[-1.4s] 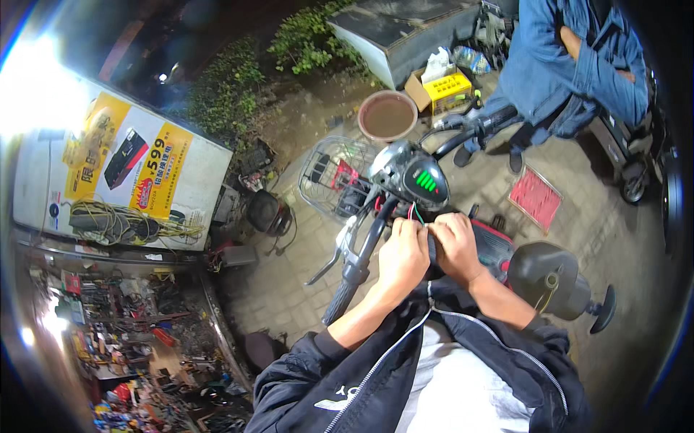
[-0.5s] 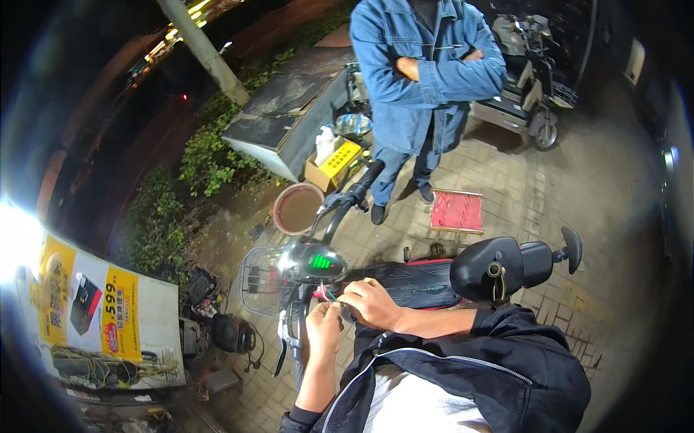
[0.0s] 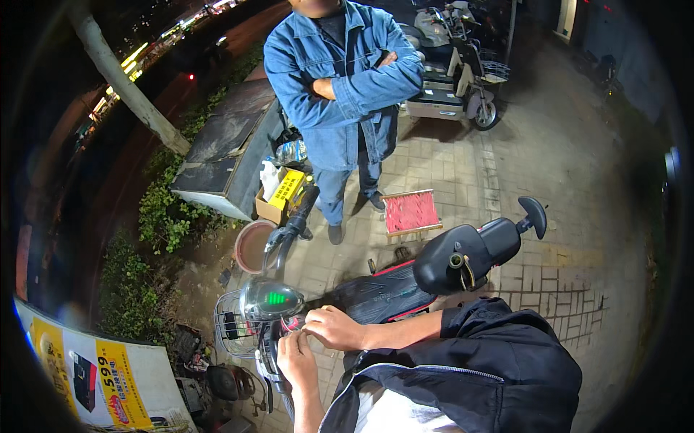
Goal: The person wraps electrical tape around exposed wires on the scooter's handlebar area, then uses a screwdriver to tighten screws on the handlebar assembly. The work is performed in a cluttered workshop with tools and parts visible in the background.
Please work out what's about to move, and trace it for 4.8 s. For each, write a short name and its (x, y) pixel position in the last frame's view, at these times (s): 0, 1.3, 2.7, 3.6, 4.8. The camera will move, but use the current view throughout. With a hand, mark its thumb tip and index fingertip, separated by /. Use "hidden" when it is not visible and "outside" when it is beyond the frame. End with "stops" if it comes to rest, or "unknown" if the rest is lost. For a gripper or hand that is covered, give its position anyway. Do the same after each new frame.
black electrical tape roll: (457, 261) (457, 261) (457, 261) (457, 261) (337, 337)
left hand: (302, 336)/(300, 335) (306, 335)/(302, 329) (290, 331)/(298, 329) (306, 343)/(299, 336) (328, 350)/(319, 339)
right hand: (312, 334)/(304, 330) (320, 330)/(312, 327) (305, 327)/(308, 332) (294, 332)/(299, 333) (357, 343)/(352, 336)

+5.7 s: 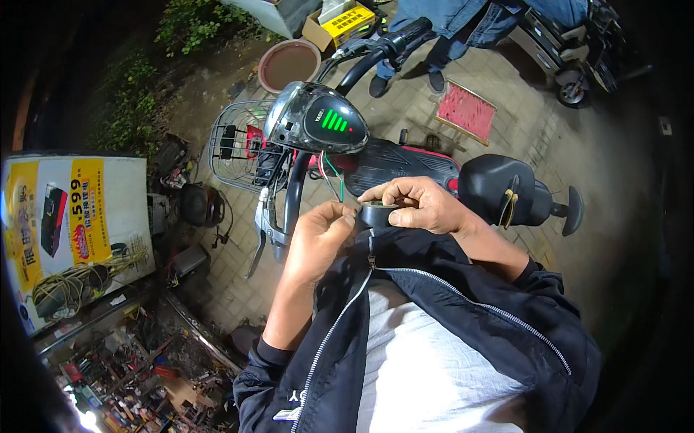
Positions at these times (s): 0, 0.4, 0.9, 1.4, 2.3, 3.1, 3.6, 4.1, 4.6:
black electrical tape roll: (375, 214) (369, 206) (346, 177) (341, 181) (345, 184) (351, 188) (354, 183) (344, 172) (356, 175)
ignition switch with colored wires: (338, 189) (327, 187) (324, 185) (322, 186) (324, 178) (329, 176) stops
left hand: (349, 219)/(354, 216) (344, 215)/(346, 209) (326, 200)/(321, 188) (325, 197)/(319, 185) (328, 208)/(323, 184) (339, 207)/(330, 194) (335, 182)/(340, 177) (342, 184)/(331, 169) (331, 179)/(326, 170)
right hand: (390, 220)/(388, 213) (382, 217)/(377, 206) (359, 180)/(344, 172) (353, 177)/(339, 177) (356, 183)/(342, 179) (370, 188)/(348, 179) (366, 176)/(350, 178) (341, 168)/(339, 179) (361, 178)/(350, 159)

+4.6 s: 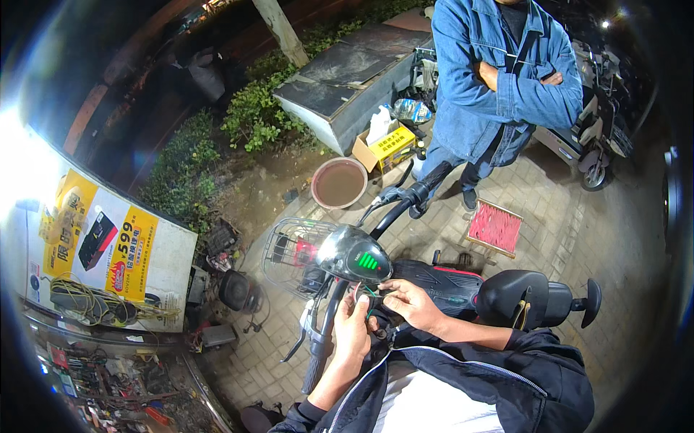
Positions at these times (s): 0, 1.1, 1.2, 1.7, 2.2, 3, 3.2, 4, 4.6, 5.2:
black electrical tape roll: (382, 297) (389, 298) (390, 297) (388, 301) (382, 301) (362, 289) (361, 293) (355, 293) (364, 305) (379, 301)
ignition switch with colored wires: (365, 294) (367, 291) (368, 290) (364, 293) (362, 296) (356, 298) (353, 300) (352, 289) (360, 291) (356, 301)
left hand: (363, 297)/(360, 289) (373, 301)/(373, 302) (374, 300)/(374, 303) (371, 302)/(371, 304) (369, 309)/(366, 306) (359, 302)/(350, 293) (351, 300)/(345, 288) (360, 304)/(343, 281) (362, 306)/(361, 297) (364, 310)/(361, 310)
right hand: (386, 298)/(379, 283) (387, 308)/(383, 303) (388, 309)/(385, 302) (390, 303)/(382, 298) (393, 295)/(382, 297) (362, 293)/(370, 308) (372, 290)/(362, 306) (357, 291)/(359, 307) (371, 318)/(366, 304) (379, 317)/(380, 306)

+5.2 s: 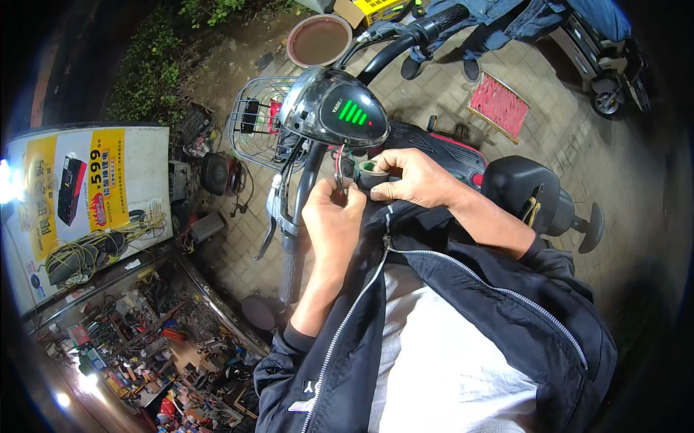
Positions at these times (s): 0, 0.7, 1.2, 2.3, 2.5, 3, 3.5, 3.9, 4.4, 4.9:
black electrical tape roll: (371, 173) (374, 172) (351, 161) (378, 168) (380, 170) (346, 162) (338, 165) (386, 168) (400, 175) (383, 264)
ignition switch with colored wires: (340, 173) (347, 172) hidden (344, 167) (345, 167) (346, 164) (347, 162) (348, 160) (352, 164) (355, 175)
left hand: (351, 186)/(348, 186) (356, 188)/(348, 165) (345, 165)/(336, 149) (356, 177)/(351, 168) (352, 179)/(353, 174) (326, 180)/(327, 159) (310, 154)/(309, 139) (353, 176)/(353, 170) (364, 165)/(368, 166) (362, 162)/(365, 167)
right hand: (371, 196)/(372, 180) (376, 171)/(364, 161) (361, 161)/(348, 166) (372, 186)/(372, 181) (375, 186)/(376, 180) (336, 178)/(346, 162) (348, 164)/(345, 152) (379, 189)/(371, 177) (383, 196)/(379, 156) (387, 260)/(381, 244)

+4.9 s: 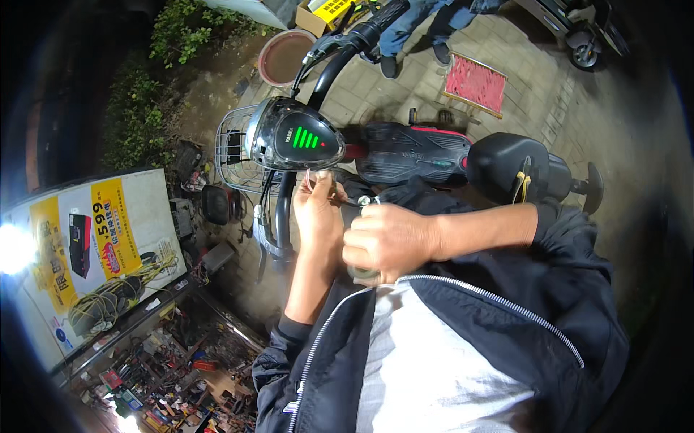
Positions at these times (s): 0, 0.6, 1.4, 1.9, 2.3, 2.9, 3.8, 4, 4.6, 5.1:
black electrical tape roll: (364, 272) (542, 181) stops
ignition switch with colored wires: (331, 191) (321, 192) (375, 191) (408, 191) (355, 192) (353, 205) (352, 176) (337, 169) (337, 164) (329, 164)
chrome headlight and display housing: (296, 134) (296, 134) (296, 134) (310, 142) (299, 142) (295, 137) (295, 137) (295, 137) (295, 137) (289, 134)
left hand: (335, 177)/(338, 181) (323, 181)/(322, 184) (301, 196)/(321, 187) (297, 168)/(333, 123) (278, 163)/(315, 120) (358, 219)/(346, 196) (324, 187)/(314, 168) (318, 184)/(302, 176) (301, 195)/(293, 188) (311, 180)/(302, 170)
right hand: (373, 266)/(364, 252) (529, 173)/(544, 171) (387, 209)/(388, 205) (424, 204)/(423, 182) (376, 198)/(368, 184) (363, 205)/(367, 217) (373, 194)/(373, 172) (339, 176)/(342, 155) (336, 149)/(342, 148) (333, 132)/(331, 146)

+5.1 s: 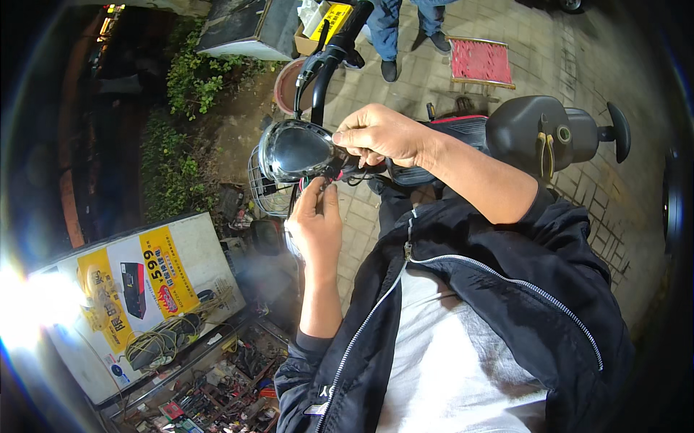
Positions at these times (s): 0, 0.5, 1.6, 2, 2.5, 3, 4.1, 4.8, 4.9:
chrome headlight and display housing: (297, 149) (293, 150) (291, 152) (284, 154) (285, 158) (274, 158) (269, 177) hidden hidden
left hand: (330, 188)/(321, 181) (319, 179)/(320, 181) (338, 195)/(321, 169) (329, 184)/(309, 189) (314, 186)/(295, 124) (295, 179)/(296, 122) (251, 229)/(239, 222) (261, 275)/(253, 276) (262, 274)/(253, 275)
right hand: (334, 138)/(338, 152) (327, 137)/(344, 150) (334, 147)/(352, 160) (332, 137)/(338, 151) (341, 191)/(321, 146) (318, 168)/(330, 145) (442, 175)/(440, 181) (461, 160)/(461, 157) (462, 159)/(462, 158)

